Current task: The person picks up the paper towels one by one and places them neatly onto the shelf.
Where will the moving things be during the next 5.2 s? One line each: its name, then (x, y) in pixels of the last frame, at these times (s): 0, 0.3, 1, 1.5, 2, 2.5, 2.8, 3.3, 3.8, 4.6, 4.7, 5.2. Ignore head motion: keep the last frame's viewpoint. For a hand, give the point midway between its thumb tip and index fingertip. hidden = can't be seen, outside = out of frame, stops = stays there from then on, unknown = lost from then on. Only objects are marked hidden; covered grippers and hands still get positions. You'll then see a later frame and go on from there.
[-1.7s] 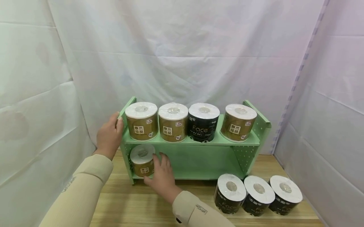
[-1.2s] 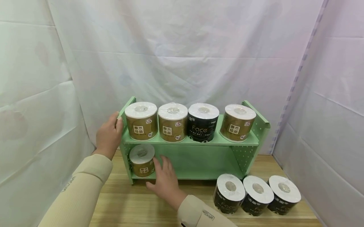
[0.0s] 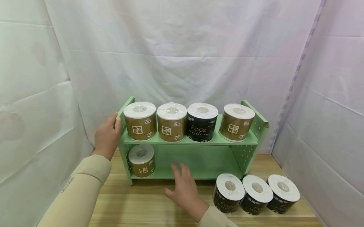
right hand: (167, 177) (172, 177) (184, 178) (193, 177) (203, 178) (214, 180) (223, 183) (229, 187) (233, 191) (235, 196) stops

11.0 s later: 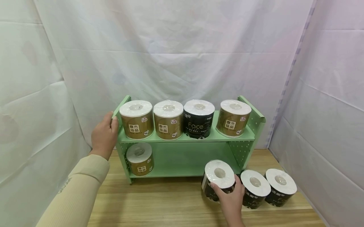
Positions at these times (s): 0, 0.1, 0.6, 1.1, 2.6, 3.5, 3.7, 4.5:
black-wrapped paper roll: (218, 180) (218, 180) (213, 177) (209, 174) (196, 166) (186, 163) (184, 162) (178, 160)
right hand: (224, 180) (224, 179) (218, 176) (214, 173) (198, 164) (187, 159) (186, 159) (178, 157)

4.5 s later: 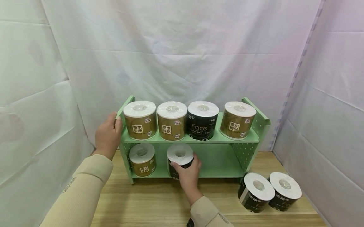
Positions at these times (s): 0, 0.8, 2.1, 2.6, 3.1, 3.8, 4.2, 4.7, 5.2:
black-wrapped paper roll: (180, 161) (175, 160) (170, 159) stops
right hand: (181, 158) (176, 157) (172, 155) stops

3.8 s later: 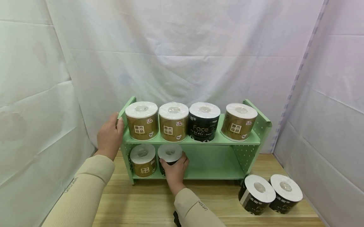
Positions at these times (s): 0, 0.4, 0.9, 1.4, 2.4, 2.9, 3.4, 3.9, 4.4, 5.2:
right hand: (171, 156) (171, 156) (172, 156) (173, 158) (176, 162) (179, 166) (186, 169) (190, 173) (198, 177) (218, 182)

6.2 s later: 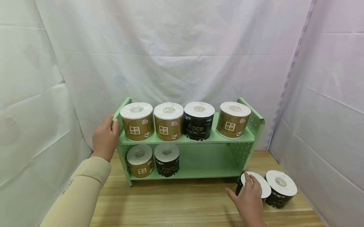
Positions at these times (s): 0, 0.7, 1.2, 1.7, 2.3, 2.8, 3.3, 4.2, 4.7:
right hand: (238, 183) (249, 186) (256, 189) stops

